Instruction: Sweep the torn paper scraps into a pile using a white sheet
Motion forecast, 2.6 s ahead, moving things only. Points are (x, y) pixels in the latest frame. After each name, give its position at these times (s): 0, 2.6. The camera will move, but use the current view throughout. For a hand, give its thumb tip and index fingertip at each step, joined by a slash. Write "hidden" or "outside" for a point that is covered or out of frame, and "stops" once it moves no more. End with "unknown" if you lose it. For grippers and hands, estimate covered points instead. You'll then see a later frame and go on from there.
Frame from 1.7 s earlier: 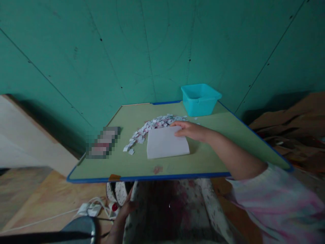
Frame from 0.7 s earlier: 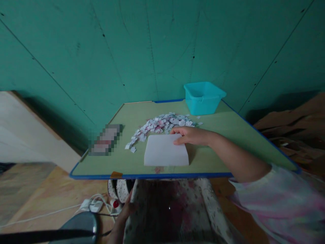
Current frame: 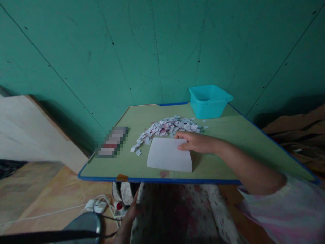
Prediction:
right hand: (179, 148)/(177, 145) (177, 154)/(172, 151)

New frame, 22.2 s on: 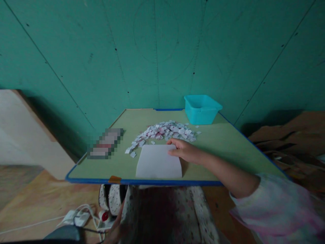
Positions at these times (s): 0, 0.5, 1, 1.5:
white paper sheet: (159, 161) (158, 166) (160, 155) (157, 164)
right hand: (168, 154)/(167, 150) (167, 157)/(165, 153) (170, 149)/(169, 146) (169, 163)/(164, 155)

